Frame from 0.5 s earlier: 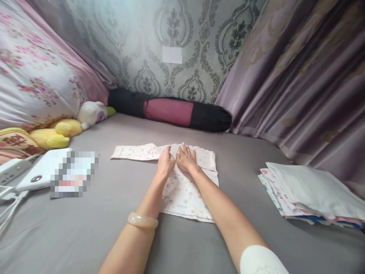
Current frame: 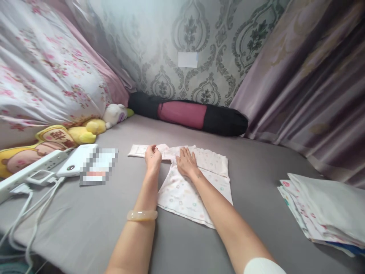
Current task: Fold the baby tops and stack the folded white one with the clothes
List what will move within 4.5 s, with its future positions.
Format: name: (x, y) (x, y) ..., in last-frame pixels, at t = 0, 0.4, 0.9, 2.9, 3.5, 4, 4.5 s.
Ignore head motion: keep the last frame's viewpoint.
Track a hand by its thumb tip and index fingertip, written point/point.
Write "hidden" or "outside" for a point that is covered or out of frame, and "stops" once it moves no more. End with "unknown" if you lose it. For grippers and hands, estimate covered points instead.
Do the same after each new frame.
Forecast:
right hand: (178, 156)/(181, 149) (178, 156)/(181, 149) (178, 156)/(181, 149) (225, 154)/(206, 156) (214, 164)/(216, 155) (216, 163)/(218, 154) (219, 165)/(220, 156)

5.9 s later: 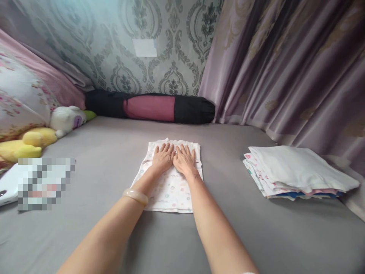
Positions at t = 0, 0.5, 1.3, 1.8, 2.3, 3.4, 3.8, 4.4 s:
left hand: (174, 152)/(174, 146) (172, 150)/(167, 144) (168, 149)/(167, 147) (167, 147)/(162, 141) (168, 148)/(161, 142) (171, 165)/(172, 155) (168, 175)/(171, 163) (166, 197)/(171, 176)
right hand: (177, 155)/(176, 147) (180, 153)/(180, 146) (186, 151)/(190, 145) (189, 150)/(196, 144) (189, 150)/(197, 145) (177, 161)/(177, 152) (175, 171)/(174, 160) (174, 194)/(171, 176)

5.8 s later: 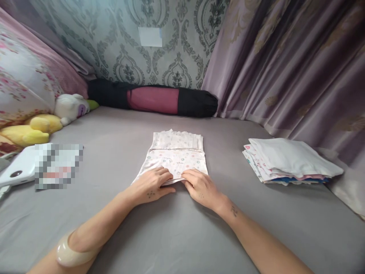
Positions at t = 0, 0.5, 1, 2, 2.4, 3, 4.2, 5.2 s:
left hand: (173, 186)/(170, 183) (150, 179)/(160, 180) (139, 182)/(154, 178) (150, 159)/(150, 160) (154, 148)/(154, 148) (156, 144)/(156, 146) (178, 153)/(178, 146) (178, 157)/(180, 148)
right hand: (184, 180)/(181, 183) (206, 184)/(190, 178) (218, 187)/(196, 180) (213, 167)/(206, 165) (207, 152)/(204, 151) (206, 148)/(206, 150) (181, 155)/(180, 145) (183, 155)/(182, 146)

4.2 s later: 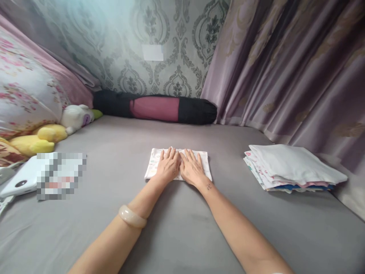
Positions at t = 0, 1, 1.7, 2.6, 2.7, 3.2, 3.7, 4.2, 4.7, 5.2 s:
left hand: (179, 161)/(179, 153) (179, 165)/(180, 156) (179, 163)/(175, 154) (174, 160)/(167, 152) (174, 160)/(167, 152) (166, 156)/(158, 151) (168, 156)/(162, 150) (176, 162)/(172, 156) (158, 151)/(162, 150) (146, 148)/(147, 148)
right hand: (182, 163)/(180, 153) (184, 163)/(182, 153) (185, 162)/(186, 153) (187, 161)/(190, 152) unknown

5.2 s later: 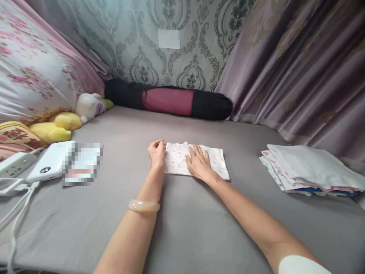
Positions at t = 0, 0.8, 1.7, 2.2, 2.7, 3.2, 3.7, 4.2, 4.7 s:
left hand: (163, 141)/(164, 142) (161, 141)/(160, 141) (157, 140)/(157, 140) (161, 141)/(161, 140) (167, 141)/(168, 140) (187, 156)/(187, 150) (184, 151)/(182, 149) (177, 150)/(177, 148) (177, 150)/(177, 147)
right hand: (187, 156)/(189, 148) (175, 154)/(178, 145) (162, 155)/(165, 147) (175, 151)/(180, 143) (180, 151)/(183, 144) (196, 157)/(198, 148) (201, 154)/(203, 147) (218, 153)/(211, 151) (217, 153)/(210, 149)

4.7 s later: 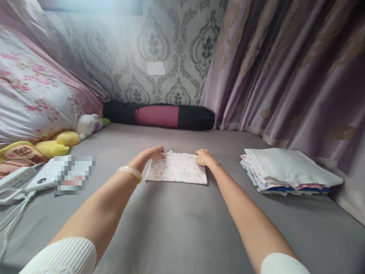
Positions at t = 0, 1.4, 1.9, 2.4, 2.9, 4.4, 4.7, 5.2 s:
white patterned baby top: (178, 167) (178, 152) (176, 163) stops
left hand: (162, 158)/(163, 156) (153, 148)/(160, 146) (148, 169)/(158, 168) (166, 161)/(169, 161) (177, 161)/(179, 157) (166, 157)/(164, 153) stops
right hand: (199, 159)/(194, 156) (204, 152)/(198, 152) (203, 173)/(196, 173) (190, 164)/(185, 163) (179, 163)/(179, 155) (190, 160)/(195, 155) (192, 160)/(198, 155) (190, 158)/(195, 152)

